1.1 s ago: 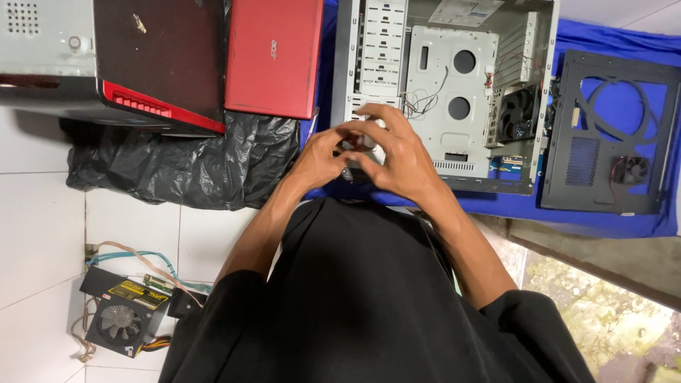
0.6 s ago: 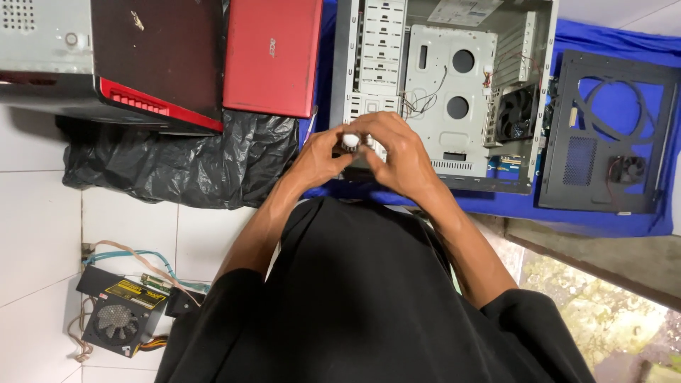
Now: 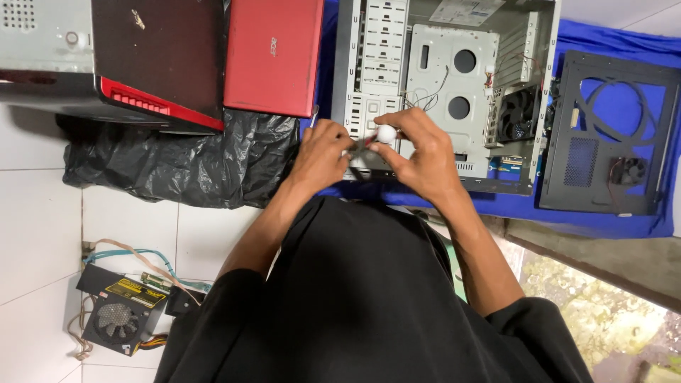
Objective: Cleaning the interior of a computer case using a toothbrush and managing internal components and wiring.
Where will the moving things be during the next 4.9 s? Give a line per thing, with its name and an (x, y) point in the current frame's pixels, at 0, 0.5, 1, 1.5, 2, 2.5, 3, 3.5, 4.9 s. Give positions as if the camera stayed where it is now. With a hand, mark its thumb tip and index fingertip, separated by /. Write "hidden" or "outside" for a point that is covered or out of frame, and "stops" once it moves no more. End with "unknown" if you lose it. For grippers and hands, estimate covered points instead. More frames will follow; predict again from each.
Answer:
red and black screwdriver with white cap: (380, 136) (356, 151) (354, 154) (355, 151) (351, 147) (382, 147) (438, 164) (417, 157) (444, 175)
left hand: (345, 157)/(350, 148) (329, 135)/(325, 142) (332, 132)/(324, 140) (332, 132)/(321, 141) (340, 155)/(342, 146) (306, 103)/(307, 101) (295, 93)/(291, 91) (308, 150)/(312, 139) (218, 182)/(202, 166)
right hand: (373, 144)/(376, 118) (361, 156)/(359, 151) (358, 161)/(358, 155) (356, 161)/(359, 153) (342, 150)/(343, 144) (371, 152)/(368, 140) (422, 167)/(424, 155) (410, 169)/(417, 172) (417, 162)/(414, 149)

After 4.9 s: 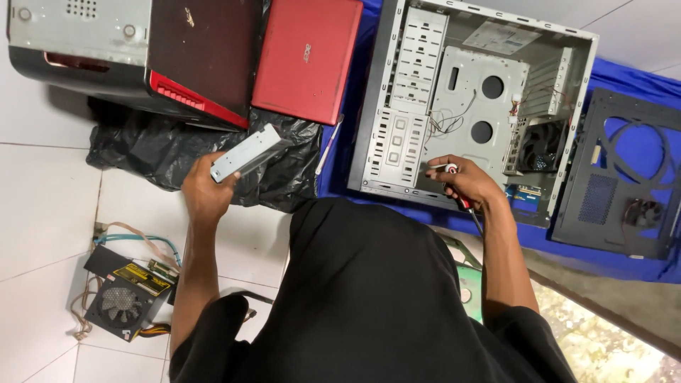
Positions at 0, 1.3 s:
red and black screwdriver with white cap: (460, 194) (431, 179)
left hand: (238, 175)/(225, 158) (365, 158)/(354, 142)
right hand: (434, 178)/(433, 165) (417, 190)/(419, 176)

